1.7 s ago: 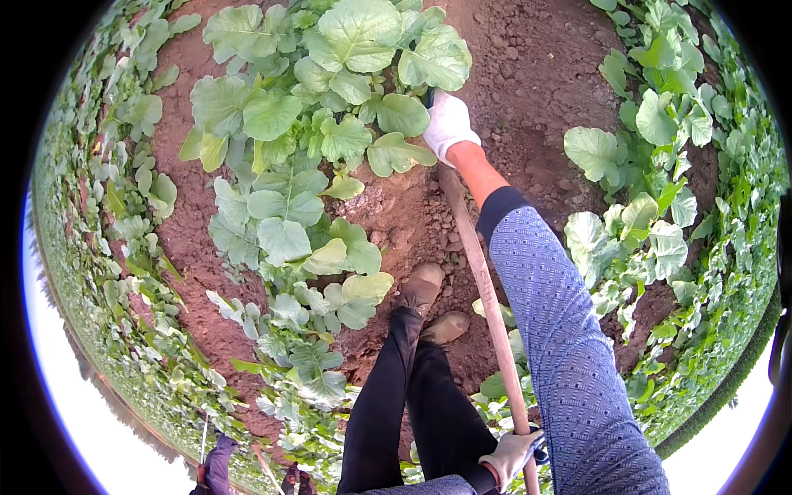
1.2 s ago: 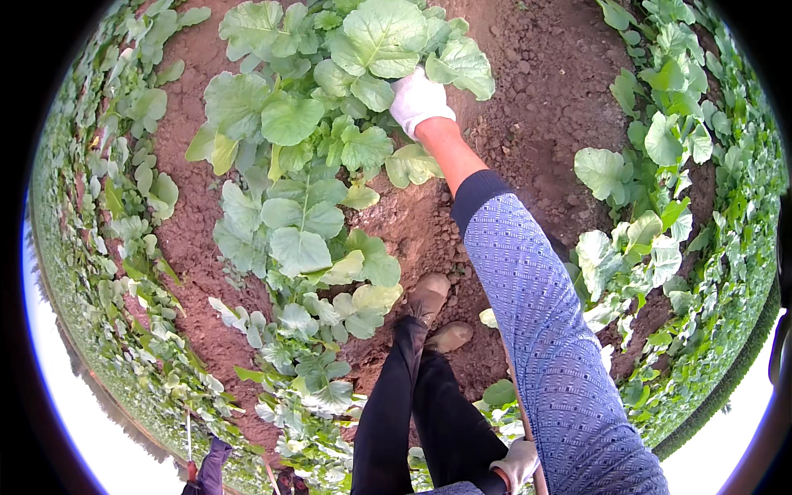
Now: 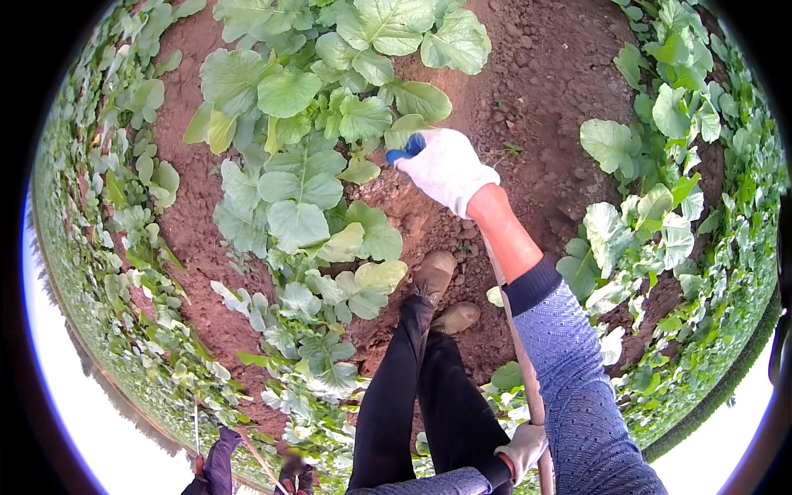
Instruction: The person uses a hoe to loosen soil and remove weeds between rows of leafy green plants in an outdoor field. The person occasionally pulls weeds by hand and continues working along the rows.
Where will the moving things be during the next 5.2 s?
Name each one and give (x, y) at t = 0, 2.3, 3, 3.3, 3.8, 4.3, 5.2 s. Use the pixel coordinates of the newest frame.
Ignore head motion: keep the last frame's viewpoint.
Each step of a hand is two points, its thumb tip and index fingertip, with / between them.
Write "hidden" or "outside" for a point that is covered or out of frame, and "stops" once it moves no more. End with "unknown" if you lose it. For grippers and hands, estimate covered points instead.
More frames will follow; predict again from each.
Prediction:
long wooden-handled hoe: (511, 316) (494, 309) (690, 41) (643, 277) (682, 382) (620, 430) (775, 229)
left hand: (547, 425)/(553, 426) (522, 417)/(531, 411) (661, 69)/(649, 81) (597, 331)/(581, 347) (622, 393)/(608, 399) (563, 452)/(553, 449) (724, 404)/(716, 425)
right hand: (390, 157)/(411, 151) outside (562, 395)/(553, 391) outside outside outside unknown

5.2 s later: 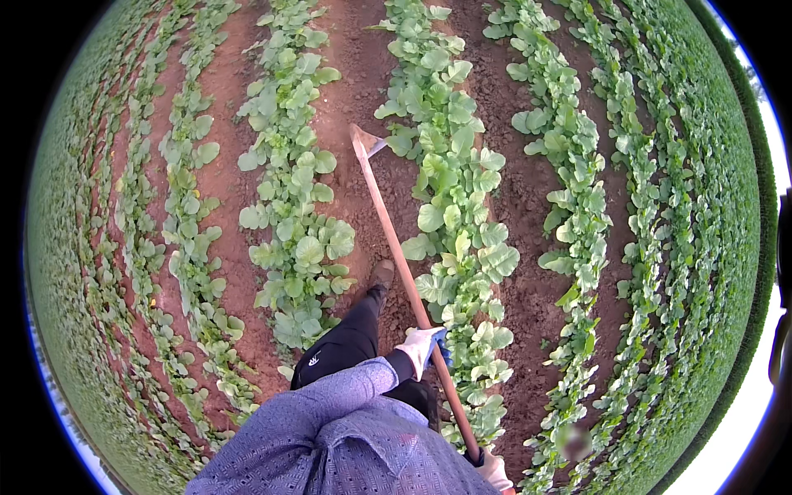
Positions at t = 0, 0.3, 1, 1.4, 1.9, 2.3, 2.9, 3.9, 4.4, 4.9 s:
long wooden-handled hoe: (405, 272) (404, 256) (389, 201) (397, 209) (367, 61) (385, 96) (369, 53) (363, 47) (377, 111) (359, 68)
left hand: (442, 329)/(440, 337) (434, 296)/(431, 304) (411, 224)/(413, 233) (426, 225)/(424, 236) (380, 79)/(374, 86) (410, 120)/(401, 133) (384, 74)/(378, 79) (379, 62)/(374, 67) (410, 139)/(409, 146) (377, 81)/(373, 84)
right hand: (463, 461)/(475, 454) (446, 456)/(459, 455) (428, 384)/(444, 376) (471, 392)/(481, 381) (389, 184)/(393, 194) (459, 253)/(467, 255) (393, 162)/(396, 176) (406, 158)/(413, 173) (475, 270)/(487, 283) (409, 189)/(421, 201)

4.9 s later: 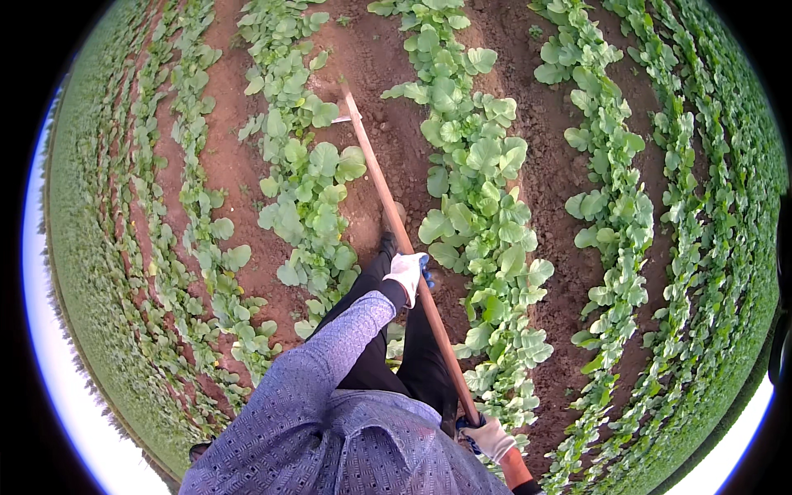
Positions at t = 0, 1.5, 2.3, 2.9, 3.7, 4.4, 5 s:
long wooden-handled hoe: (403, 241) (390, 128) (404, 86) (396, 75) (413, 72) (404, 62) (409, 66)
left hand: (427, 256)/(424, 265) (415, 134)/(411, 142) (427, 91)/(428, 99) (436, 105)/(444, 106) (452, 112)/(456, 112) (446, 91)/(452, 94) (454, 105)/(461, 106)
right hand: (462, 430)/(471, 425) (445, 335)/(453, 331) (483, 270)/(502, 264) (321, 90)/(322, 99) (326, 123)/(328, 124) (327, 110)/(329, 113) (316, 145)/(320, 146)

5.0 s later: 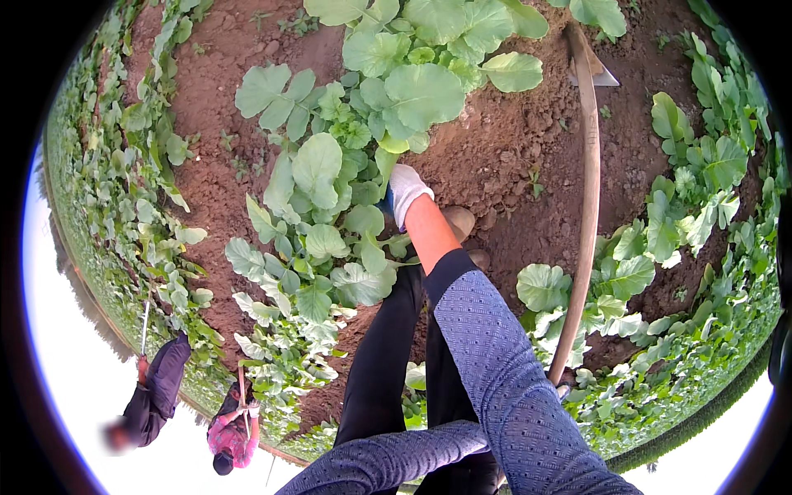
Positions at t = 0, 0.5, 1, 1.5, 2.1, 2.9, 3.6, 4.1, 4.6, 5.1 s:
long wooden-handled hoe: (589, 223) (575, 222) (588, 235) (590, 215) (575, 216) (603, 178) (591, 141) (568, 257) (710, 223) (698, 256)
left hand: (544, 406)/(545, 410) (540, 410)/(543, 413) (549, 402)/(553, 404) (559, 394)/(563, 397) (557, 383)/(561, 386) (579, 395)/(573, 393) (573, 388)/(573, 382) (557, 373)/(555, 375) (706, 272)/(695, 272) (648, 265)/(636, 260)
right hand: (371, 187)/(378, 184) (385, 176)/(386, 179) (500, 126)/(504, 127) (416, 42)/(429, 38) (434, 62)/(445, 54) (442, 47)/(447, 47) outside (565, 387)/(589, 358) (484, 473)/(493, 459) outside

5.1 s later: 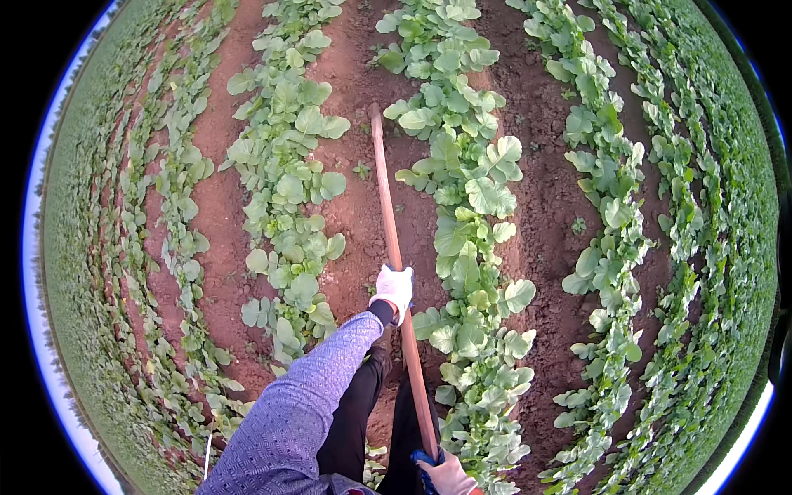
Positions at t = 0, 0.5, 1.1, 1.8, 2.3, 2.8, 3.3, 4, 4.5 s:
long wooden-handled hoe: (394, 254) (423, 343) (417, 301) (412, 325) (427, 311) (401, 249) (385, 235) (377, 233) (378, 204)
left hand: (423, 271)/(414, 276) (451, 375)/(445, 380) (436, 304)/(433, 316) (445, 321)/(446, 337) (443, 314)/(440, 322) (419, 255)/(417, 261) (408, 266)/(412, 270) (397, 237)/(396, 245) (397, 225)/(392, 232)
right hand: (424, 457)/(431, 450) outside (455, 494)/(474, 491) outside outside (498, 360)/(507, 362) (509, 291)/(510, 295) outside/(419, 488) outside

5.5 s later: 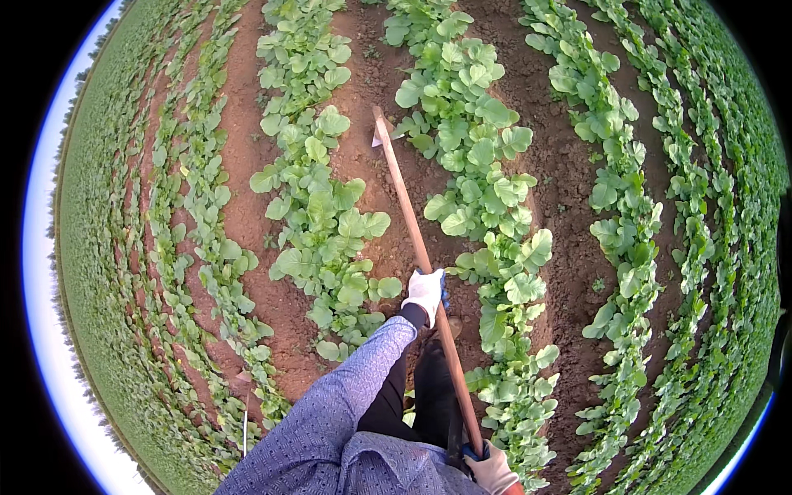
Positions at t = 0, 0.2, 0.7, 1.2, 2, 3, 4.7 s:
long wooden-handled hoe: (422, 257) (422, 282) (439, 321) (438, 283) (381, 166) (412, 160) (374, 48)
left hand: (440, 270)/(434, 278) (441, 290)/(436, 297) (458, 327)/(456, 338) (460, 307)/(456, 317) (404, 191)/(396, 197) (440, 186)/(438, 194) (397, 71)/(399, 77)
right hand: (461, 456)/(474, 444) (472, 467)/(477, 459) (494, 490)/(506, 487) (478, 480)/(491, 473) (394, 286)/(402, 290) (513, 365)/(530, 365) (397, 74)/(411, 89)

